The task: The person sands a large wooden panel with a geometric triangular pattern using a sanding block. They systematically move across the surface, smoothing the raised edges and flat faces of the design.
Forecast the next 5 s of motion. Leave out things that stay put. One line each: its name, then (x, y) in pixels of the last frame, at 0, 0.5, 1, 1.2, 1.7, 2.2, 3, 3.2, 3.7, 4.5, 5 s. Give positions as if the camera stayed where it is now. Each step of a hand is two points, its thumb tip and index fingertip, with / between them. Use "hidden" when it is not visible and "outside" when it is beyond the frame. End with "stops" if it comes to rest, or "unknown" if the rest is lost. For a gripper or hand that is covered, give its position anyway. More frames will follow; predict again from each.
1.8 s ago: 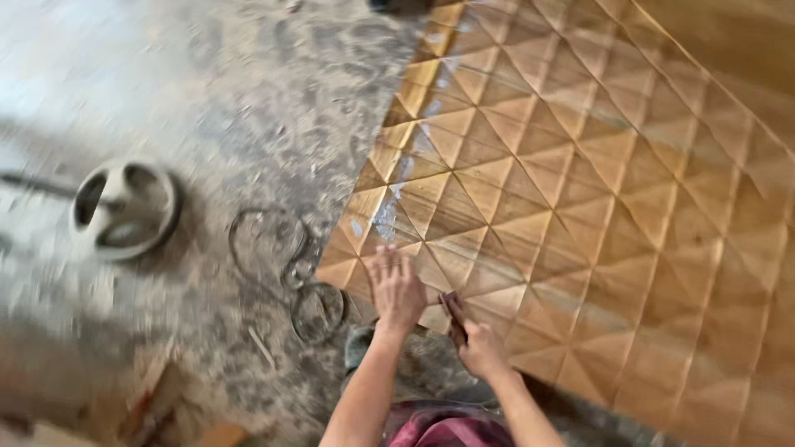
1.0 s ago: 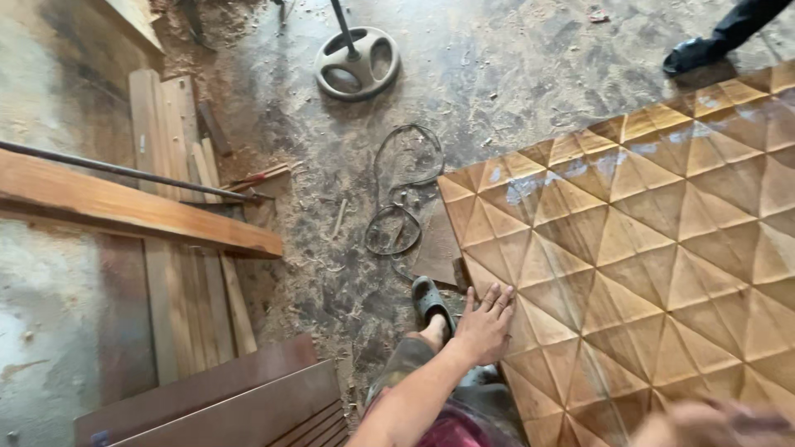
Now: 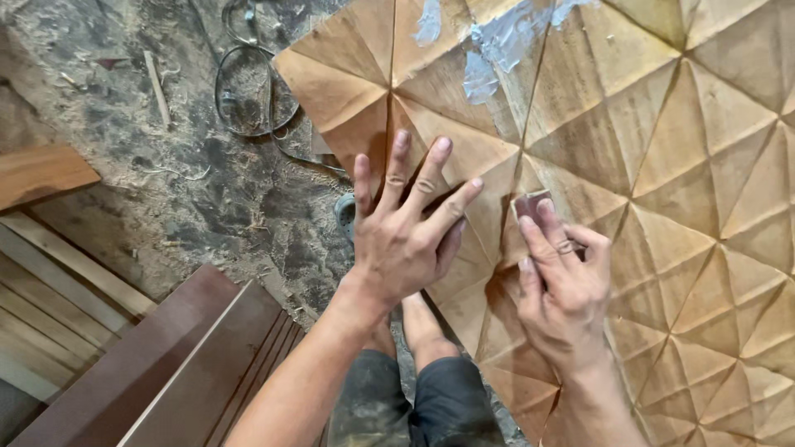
folded brown sandpaper: (533, 214) (507, 194) (502, 218) (503, 197) (492, 211) (521, 188) (513, 191) (499, 225) (508, 193) (508, 209) (484, 237)
left hand: (460, 212)/(476, 181) (413, 115)/(415, 116) (371, 63)/(360, 32) (358, 53)/(344, 23) (363, 37)/(348, 17) (361, 46)/(347, 33) (364, 43)/(349, 33) (360, 45)/(344, 31) (353, 53)/(341, 40) (365, 36)/(349, 20) (370, 50)/(348, 16)
right hand: (530, 261)/(527, 219) (497, 242)/(504, 188) (483, 251)/(504, 195) (485, 244)/(506, 186) (482, 253)/(498, 192) (491, 218)/(519, 176) (498, 216)/(519, 185) (495, 231)/(511, 200) (501, 227)/(515, 196) (506, 226)/(519, 198) (494, 252)/(489, 210)

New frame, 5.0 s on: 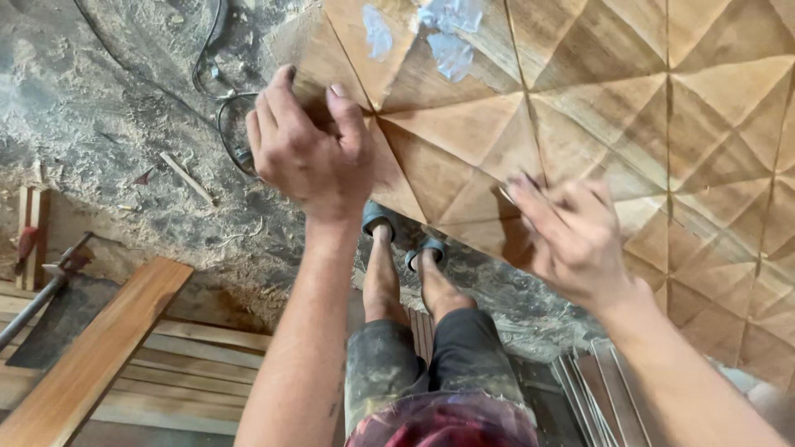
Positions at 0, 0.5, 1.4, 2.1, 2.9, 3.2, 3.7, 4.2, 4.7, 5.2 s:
folded brown sandpaper: (517, 195) (495, 175) (524, 148) (522, 148) (533, 155) (536, 133) (584, 169) (524, 126) (549, 197) (521, 176)
left hand: (325, 87)/(288, 65) (331, 95)/(285, 68) (331, 105)/(287, 82) (469, 159)/(471, 113) (479, 179)/(486, 131) (482, 178)/(485, 131) (476, 173)/(483, 133) (460, 177)/(472, 138) (464, 184)/(458, 144) (496, 238)/(481, 196)
right hand: (532, 202)/(509, 170) (535, 202)/(502, 182) (532, 183)/(527, 148) (530, 182)/(521, 147) (539, 181)/(530, 149) (552, 172)/(541, 145) (598, 183)/(565, 148) (573, 167)/(534, 136) (555, 201)/(531, 177) (533, 188)/(509, 168)

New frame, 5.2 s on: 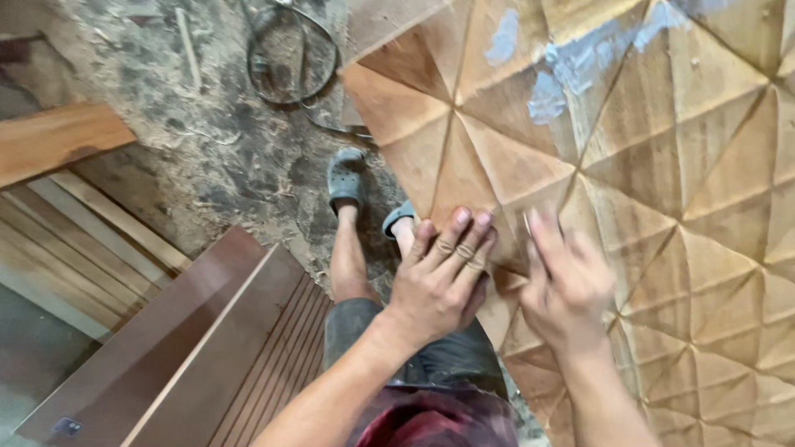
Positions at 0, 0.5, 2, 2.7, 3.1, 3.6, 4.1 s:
folded brown sandpaper: (535, 230) (528, 232) (534, 246) (494, 295) (474, 272) (489, 292) (473, 288)
left hand: (481, 270)/(491, 227) (479, 302)/(494, 267) (493, 380)/(504, 354) (423, 232)/(422, 215) (400, 216)/(391, 191) (438, 195)/(407, 178) (447, 206)/(412, 187)
right hand: (537, 245)/(532, 217) (532, 253)/(522, 229) (538, 261)/(532, 238) (499, 316)/(479, 291) (471, 295)/(461, 278) (482, 299)/(469, 283) (488, 320)/(469, 294)

